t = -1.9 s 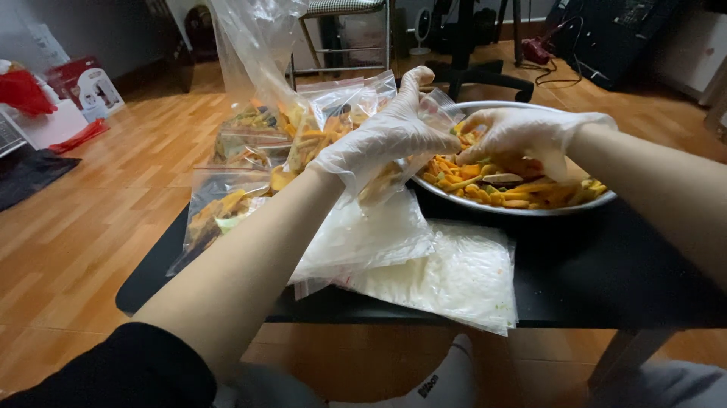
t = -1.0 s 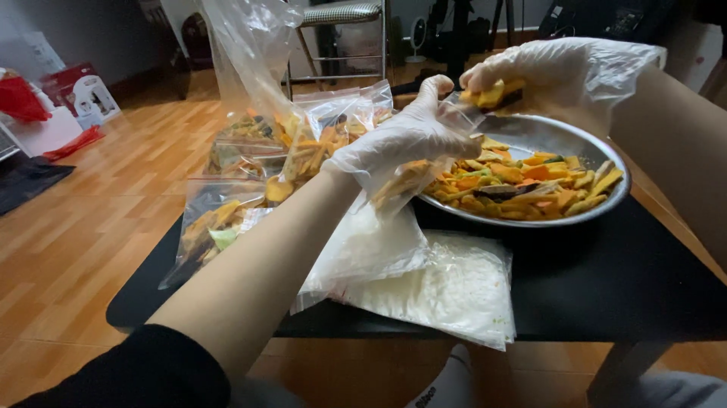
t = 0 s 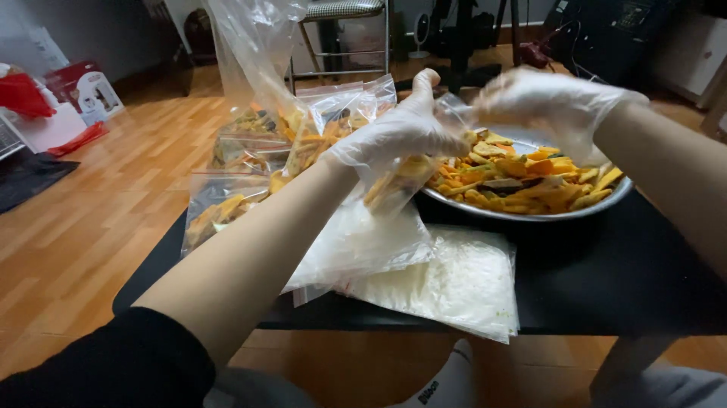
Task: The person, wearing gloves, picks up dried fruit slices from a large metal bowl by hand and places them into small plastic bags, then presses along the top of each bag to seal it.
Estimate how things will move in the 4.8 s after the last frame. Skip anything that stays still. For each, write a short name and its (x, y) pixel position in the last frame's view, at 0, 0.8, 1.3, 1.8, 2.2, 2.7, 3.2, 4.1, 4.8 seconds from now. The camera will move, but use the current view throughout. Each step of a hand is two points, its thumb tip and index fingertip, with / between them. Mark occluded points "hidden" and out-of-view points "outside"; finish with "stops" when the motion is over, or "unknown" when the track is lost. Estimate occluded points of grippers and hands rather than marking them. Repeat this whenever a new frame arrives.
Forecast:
small clear zip bag of dried fruit: (416, 162) (406, 162) (422, 167) (436, 162) (434, 169) (439, 163) (436, 164) (414, 133) (422, 135)
handful of dried fruit slices: hidden (526, 136) (518, 99) (483, 101) (473, 131) hidden hidden hidden hidden
left hand: (458, 106)/(447, 83) (448, 153)/(436, 83) (466, 157)/(443, 91) (483, 145)/(459, 91) (472, 155)/(453, 121) (470, 122)/(464, 121) (472, 114)/(456, 107) (419, 69)/(470, 104) (400, 80)/(467, 124)
right hand: (462, 119)/(465, 122) (504, 137)/(501, 117) (504, 90)/(494, 70) (472, 72)/(467, 74) (470, 83)/(459, 89) (472, 86)/(459, 110) (496, 83)/(482, 110) (443, 76)/(448, 99) (417, 62)/(418, 73)

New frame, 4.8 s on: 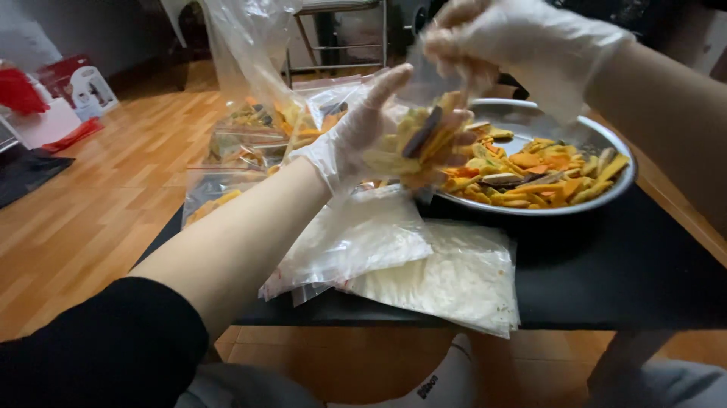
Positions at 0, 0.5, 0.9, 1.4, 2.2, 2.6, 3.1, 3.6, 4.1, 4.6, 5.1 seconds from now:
small clear zip bag of dried fruit: (425, 127) (415, 146) (414, 143) (427, 108) (456, 126) (461, 125) (458, 122) (441, 119) (452, 118) (442, 120) (449, 124)
handful of dried fruit slices: hidden hidden hidden (532, 153) (500, 127) (495, 130) hidden hidden hidden hidden hidden
handful of dried fruit slices: hidden hidden hidden hidden hidden hidden hidden (518, 167) (526, 115) (471, 119) hidden
left hand: (403, 71)/(470, 115) (423, 109)/(447, 145) (427, 103)/(449, 135) (438, 134)/(429, 100) (454, 101)/(448, 92) (503, 143)/(432, 82) (492, 136)/(434, 76) (479, 123)/(418, 64) (479, 130)/(424, 67) (482, 119)/(416, 70) (475, 139)/(423, 72)
right hand: (420, 52)/(421, 63) (499, 155)/(489, 136) (501, 170)/(485, 159) (502, 156)/(491, 133) (476, 107)/(456, 99) (458, 122)/(453, 143) (503, 119)/(494, 132) (480, 172)/(481, 169) (505, 118)/(499, 122) (472, 149)/(459, 143) (516, 161)/(501, 149)

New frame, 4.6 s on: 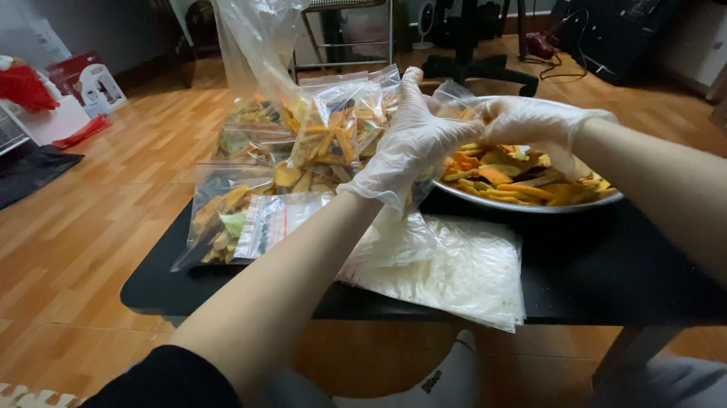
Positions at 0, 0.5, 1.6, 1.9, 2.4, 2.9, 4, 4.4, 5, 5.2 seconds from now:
small clear zip bag of dried fruit: (445, 118) (453, 122) (454, 121) (457, 118) (463, 126) (458, 151) (440, 129) (455, 149) (450, 154) (457, 158)
handful of dried fruit slices: hidden (536, 154) (489, 95) (482, 106) hidden hidden hidden hidden hidden hidden
left hand: (485, 116)/(420, 69) (478, 136)/(427, 70) (489, 135)/(435, 68) (479, 106)/(453, 74) (450, 68)/(497, 81) (474, 61)/(474, 103) (444, 87)/(451, 110) (447, 95)/(452, 110) (440, 106)/(437, 113) (438, 108)/(440, 112)
right hand: (475, 147)/(463, 141) (519, 159)/(504, 147) (469, 117)/(451, 110) (472, 92)/(459, 87) (471, 120)/(451, 121) (491, 150)/(448, 141) (506, 63)/(456, 89) (467, 98)/(465, 101) (477, 112)/(477, 114) (474, 123)/(477, 122)

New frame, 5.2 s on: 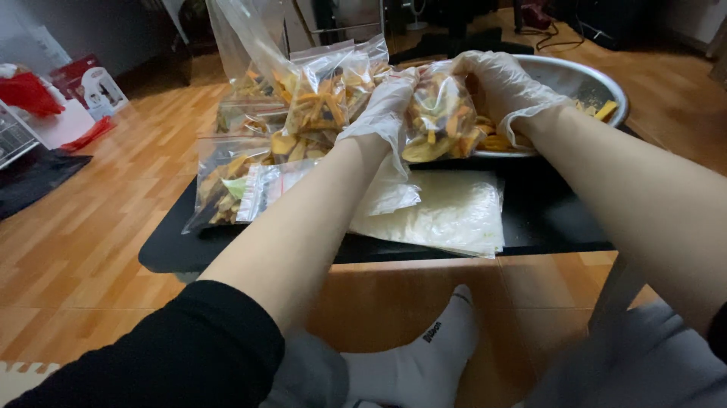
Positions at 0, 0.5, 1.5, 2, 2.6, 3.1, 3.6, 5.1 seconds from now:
small clear zip bag of dried fruit: (440, 113) (452, 89) (455, 91) (457, 85) (450, 54) (425, 118) (418, 148) (415, 146)
left hand: (421, 68)/(423, 73) (459, 73)/(464, 71) (468, 61)/(473, 65) (470, 68)/(462, 69) (466, 57)/(452, 54) (423, 61)/(418, 75) (401, 88)/(394, 95) (408, 100)/(399, 95)
right hand: (450, 73)/(452, 73) (472, 33)/(471, 38) (472, 23)/(460, 30) (448, 17)/(440, 39) (447, 6)/(452, 12) (416, 51)/(429, 60) (407, 85)/(420, 84) (433, 92)/(435, 91)

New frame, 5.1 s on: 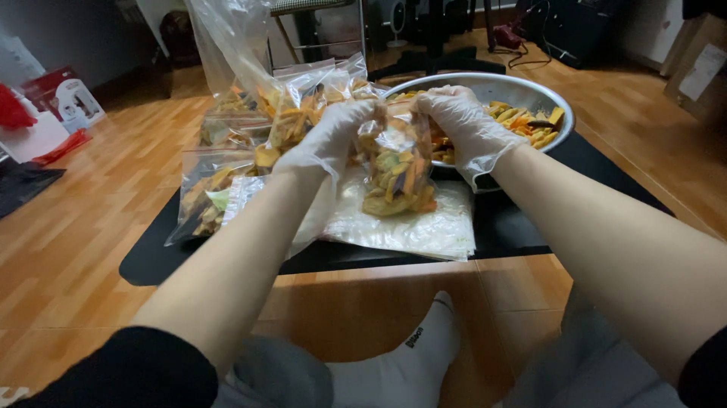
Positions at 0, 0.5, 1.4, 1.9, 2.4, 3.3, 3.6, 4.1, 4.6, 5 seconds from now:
left hand: (389, 119)/(381, 114) (392, 111)/(389, 114) (371, 110)/(367, 116) (360, 122)/(353, 118) (359, 111)/(347, 122) (368, 113)/(353, 117) (373, 111)/(367, 113) (377, 104)/(364, 110) (384, 96)/(374, 113) (386, 101)/(380, 116)

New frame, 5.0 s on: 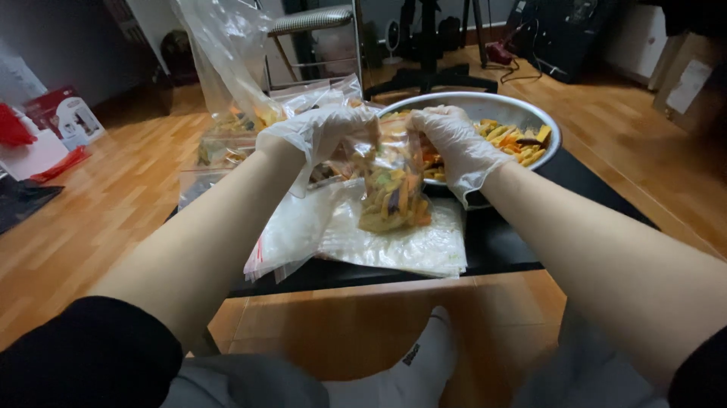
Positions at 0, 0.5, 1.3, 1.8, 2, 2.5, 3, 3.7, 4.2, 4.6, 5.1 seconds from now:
small clear zip bag of dried fruit: (393, 176) (393, 174) (393, 173) (394, 173) (391, 169) (393, 169) (390, 168) (390, 172) (385, 164) (294, 129) (251, 147)
left hand: (379, 117)/(374, 131) (391, 122)/(377, 143) (394, 115)/(388, 125) (398, 115)/(383, 123) (399, 121)/(387, 125) (384, 125)/(373, 121) (374, 126)/(365, 126) (392, 131)/(392, 128) (412, 154)/(384, 149) (336, 136)/(311, 127) (248, 136)/(197, 100)
right hand: (408, 123)/(414, 125) (404, 125)/(412, 127) (398, 122)/(407, 128) (393, 121)/(406, 129) (393, 116)/(403, 124) (406, 115)/(410, 119) (399, 118)/(404, 121) (393, 122)/(401, 124) (397, 112)/(404, 117) (404, 103)/(398, 119) (405, 107)/(399, 119)

